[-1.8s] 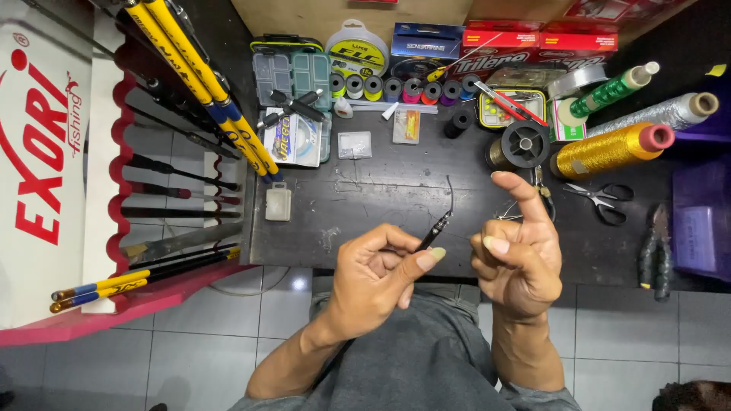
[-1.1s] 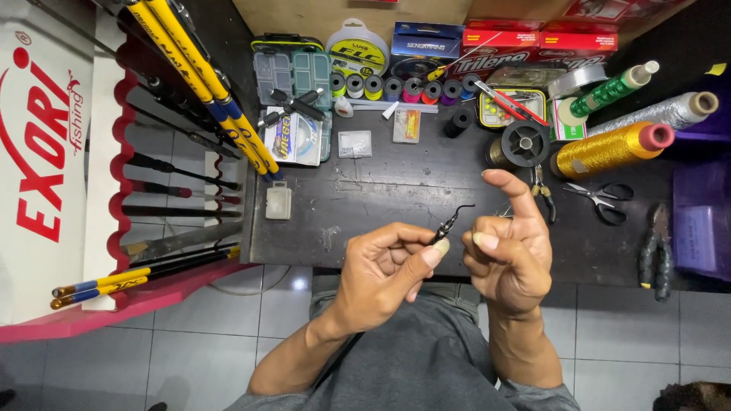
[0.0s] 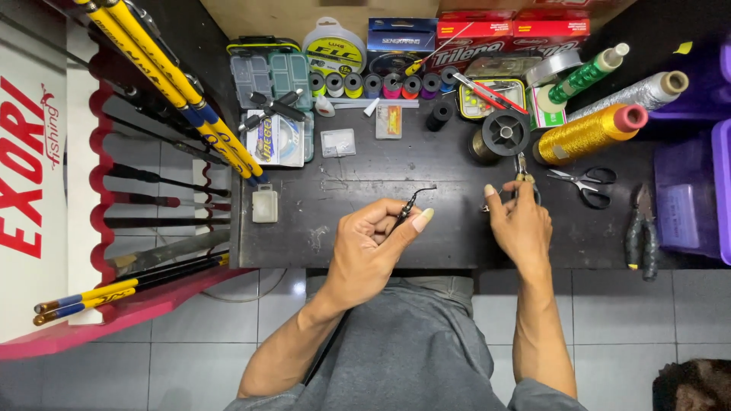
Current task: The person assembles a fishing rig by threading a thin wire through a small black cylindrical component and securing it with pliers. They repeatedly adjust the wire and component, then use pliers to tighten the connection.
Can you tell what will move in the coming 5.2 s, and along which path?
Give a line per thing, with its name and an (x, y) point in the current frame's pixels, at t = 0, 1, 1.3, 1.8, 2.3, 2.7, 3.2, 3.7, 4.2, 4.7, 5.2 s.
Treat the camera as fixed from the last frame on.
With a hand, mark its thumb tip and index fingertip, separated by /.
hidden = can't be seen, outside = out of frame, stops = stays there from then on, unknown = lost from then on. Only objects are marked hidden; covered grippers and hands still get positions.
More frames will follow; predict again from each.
black fishing rod tip section: (401, 217) (405, 220) (405, 220) (405, 221) (405, 221) (407, 222) (405, 220) (358, 197) (358, 198) (341, 200) (379, 208)
silver nail clippers: (491, 207) (458, 227) (449, 220) (440, 224) (439, 223) (439, 226) (443, 226) (477, 215) stops
left hand: (419, 218)/(420, 217) (423, 218)/(426, 217) (421, 219)/(425, 218) (423, 221)/(422, 225) (425, 220)/(426, 222) (425, 221)/(425, 223) (420, 219)/(425, 219) (374, 197)/(378, 197) (374, 199)/(376, 198) (355, 202)/(359, 201) (397, 209)/(400, 208)
right hand: (489, 190)/(506, 193) (459, 250)/(499, 214) (447, 244)/(488, 217) (443, 251)/(487, 228) (443, 252)/(488, 228) (441, 253)/(487, 235) (441, 249)/(484, 236) (469, 213)/(486, 204) (446, 183)/(453, 164) (438, 163)/(430, 177) (431, 187)/(407, 164)

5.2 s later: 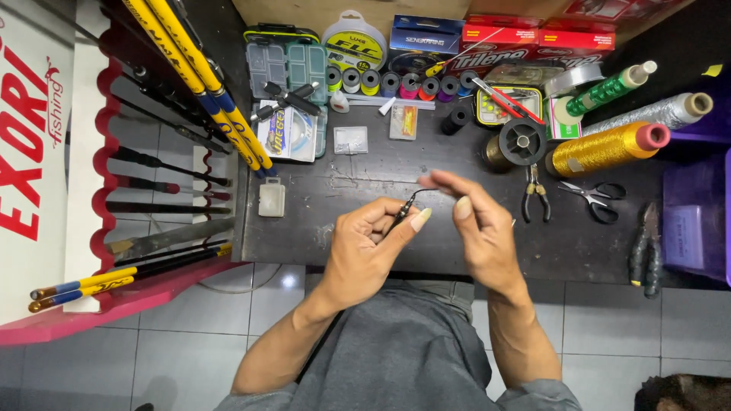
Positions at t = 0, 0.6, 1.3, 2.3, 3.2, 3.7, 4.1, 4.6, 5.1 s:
black fishing rod tip section: (401, 215) (410, 229) (414, 236) (424, 231) (435, 236) (441, 236) (437, 240) stops
left hand: (420, 218)/(423, 216) (436, 245)/(422, 230) (429, 260)/(413, 237) (420, 249)/(424, 253) (429, 257)/(429, 262) (433, 257)/(436, 268) (437, 265)/(435, 230) (438, 269)/(437, 228) (438, 266)/(439, 239)
right hand: (457, 197)/(432, 171) (491, 240)/(490, 242) (511, 241)/(508, 246) (518, 241)/(517, 246) (511, 243)/(508, 247) (506, 243)/(503, 246) (504, 242)/(500, 247) (495, 243)/(492, 246) (493, 244)/(491, 247)

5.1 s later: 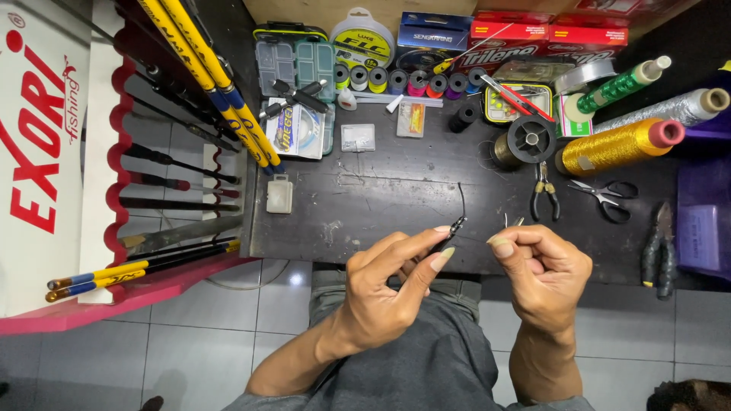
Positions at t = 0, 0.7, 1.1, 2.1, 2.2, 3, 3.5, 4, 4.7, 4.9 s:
black fishing rod tip section: (447, 235) (446, 240) (447, 241) (449, 239) (450, 239) (438, 238) (438, 239) (435, 246) (422, 231) (407, 222)
left hand: (443, 259)/(444, 232) (446, 263)/(446, 232) (443, 262)/(448, 232) (445, 259)/(447, 234) (442, 261)/(447, 234) (443, 256)/(430, 221) (445, 259)/(442, 237) (452, 265)/(449, 242) (443, 234)/(443, 228) (427, 225)/(428, 219)
right hand: (499, 238)/(497, 242) (495, 239)/(492, 244) (495, 237)/(492, 244) (493, 239)/(490, 246) (491, 239)/(490, 244) (492, 260)/(490, 263) (495, 251)/(493, 256) (484, 247)/(482, 248) (461, 236)/(462, 239) (449, 217)/(440, 225)

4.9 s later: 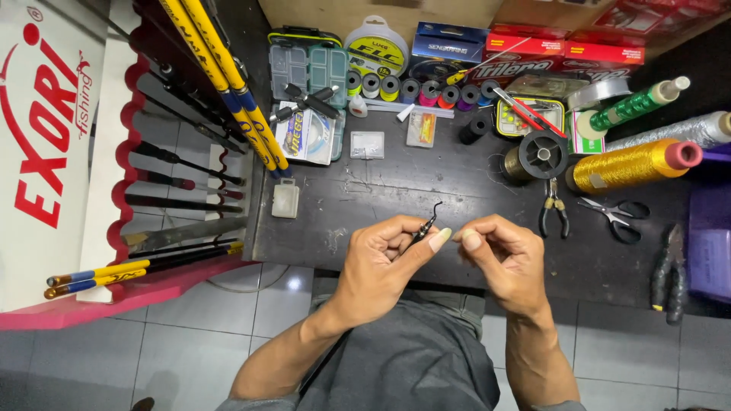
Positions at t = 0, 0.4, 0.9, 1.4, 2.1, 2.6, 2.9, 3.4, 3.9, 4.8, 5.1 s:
black fishing rod tip section: (419, 235) (386, 214) (358, 201) (346, 201) (346, 203) (370, 208) (390, 213) (403, 225) (407, 225) (414, 225) (421, 232)
thin metal needle: hidden hidden hidden hidden hidden hidden (406, 159) (428, 235) (425, 234) (426, 167) hidden
left hand: (439, 239)/(440, 234) (405, 218)/(407, 215) (373, 205)/(375, 202) (362, 206)/(365, 202) (362, 208)/(364, 205) (388, 212)/(390, 208) (404, 217)/(407, 214) (423, 225)/(420, 231) (425, 227)/(421, 232) (427, 229)/(430, 226) (438, 234)/(435, 239)
right hand: (461, 232)/(452, 240) (440, 159)/(439, 152) (387, 174)/(389, 172) (363, 171)/(369, 174) (385, 156)/(389, 160) (385, 156)/(389, 160) (418, 167)/(419, 168) (439, 241)/(445, 242) (439, 241)/(444, 242) (430, 180)/(433, 179) (376, 169)/(383, 178)

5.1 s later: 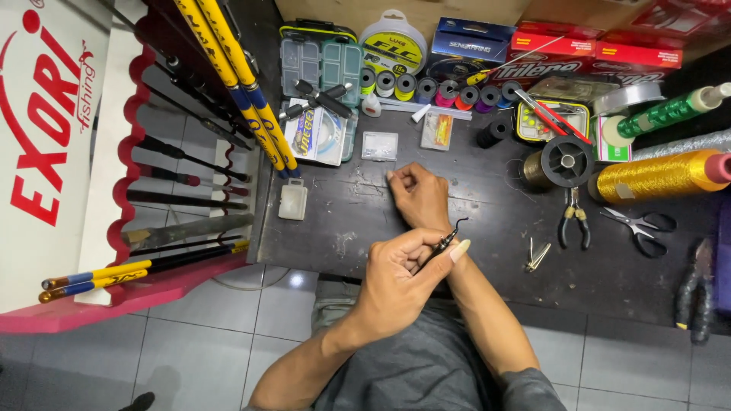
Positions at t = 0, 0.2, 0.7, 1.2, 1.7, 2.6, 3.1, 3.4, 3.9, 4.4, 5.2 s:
black fishing rod tip section: (440, 247) (442, 248) (445, 240) (452, 242) (453, 260) (456, 265) (456, 267) (457, 269) (461, 272) (462, 271) (467, 284)
left hand: (459, 250)/(455, 255) (463, 250)/(460, 256) (466, 243)/(462, 249) (478, 249)/(482, 242) (488, 275)/(477, 263) (475, 279)/(441, 281) (472, 284)/(447, 289) (472, 288)/(452, 291) (474, 290)/(462, 297) (468, 287)/(466, 296) (479, 301)/(475, 298)
right hand: (389, 173)/(395, 182) (378, 169)/(384, 179) (380, 166)/(394, 186) (536, 243)/(458, 225) (513, 273)/(504, 278) (526, 281)/(524, 280) (517, 278)/(517, 280) (519, 278)/(519, 279) (522, 278)/(523, 279) (523, 275)/(523, 276) (551, 243)/(541, 265)

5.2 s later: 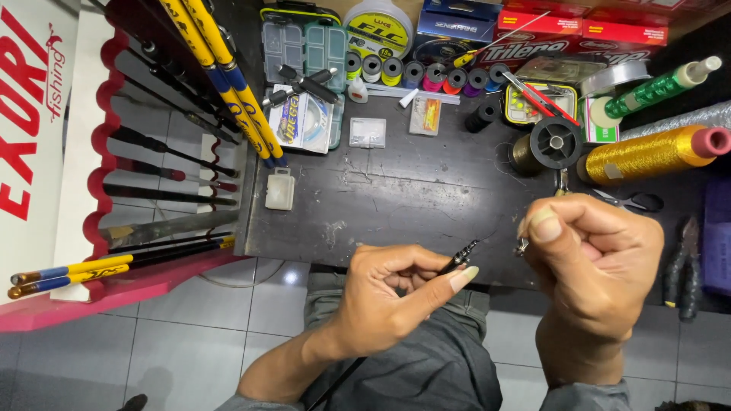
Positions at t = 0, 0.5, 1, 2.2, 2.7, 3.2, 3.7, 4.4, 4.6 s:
black fishing rod tip section: (455, 261) (442, 247) (441, 254) (445, 257) (446, 255) (449, 253) (440, 252) stops
left hand: (466, 277)/(463, 275) (456, 259)/(451, 263) (458, 276)/(462, 258) (460, 279)/(451, 257) (455, 273)/(445, 265) (455, 273)/(454, 264) (457, 271)/(454, 252) (468, 265)/(466, 257) (469, 257)/(467, 258)
right hand: (538, 212)/(529, 238) (457, 320)/(461, 308) (509, 269)/(513, 269) (497, 267)/(502, 263) (498, 267)/(503, 266) (494, 267)/(498, 265) (494, 286)/(504, 283) (494, 266)/(499, 265) (493, 265)/(499, 261)

